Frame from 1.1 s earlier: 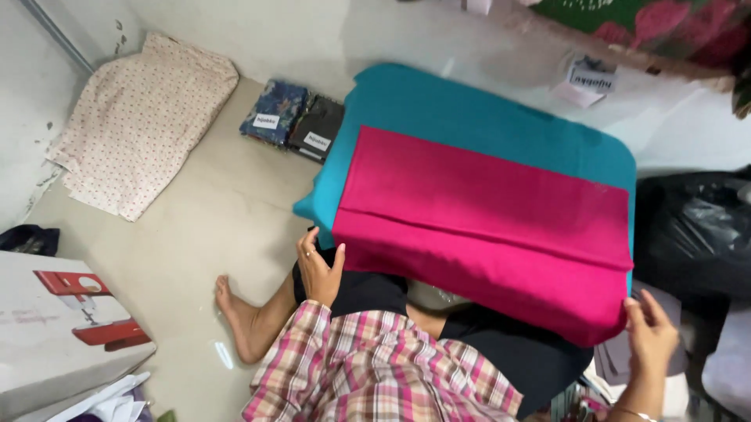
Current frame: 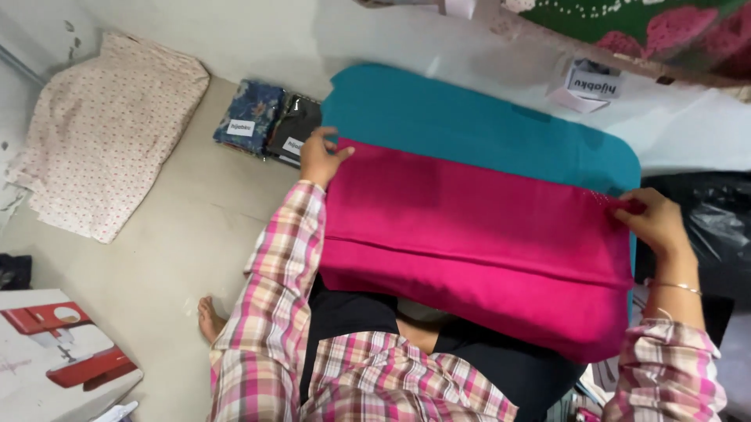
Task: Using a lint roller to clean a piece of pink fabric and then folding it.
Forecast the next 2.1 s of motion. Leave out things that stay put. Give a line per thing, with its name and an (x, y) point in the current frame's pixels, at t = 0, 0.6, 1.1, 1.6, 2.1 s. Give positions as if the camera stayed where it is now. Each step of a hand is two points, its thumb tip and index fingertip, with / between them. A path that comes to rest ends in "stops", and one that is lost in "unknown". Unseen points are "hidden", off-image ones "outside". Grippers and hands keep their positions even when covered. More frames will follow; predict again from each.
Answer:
pink fabric: (479, 246) (462, 281) (483, 214) (455, 185) (467, 198)
left hand: (349, 153)/(334, 140) (221, 255)/(213, 238) (324, 66)/(315, 61) (393, 123)/(381, 84) (383, 160)/(380, 130)

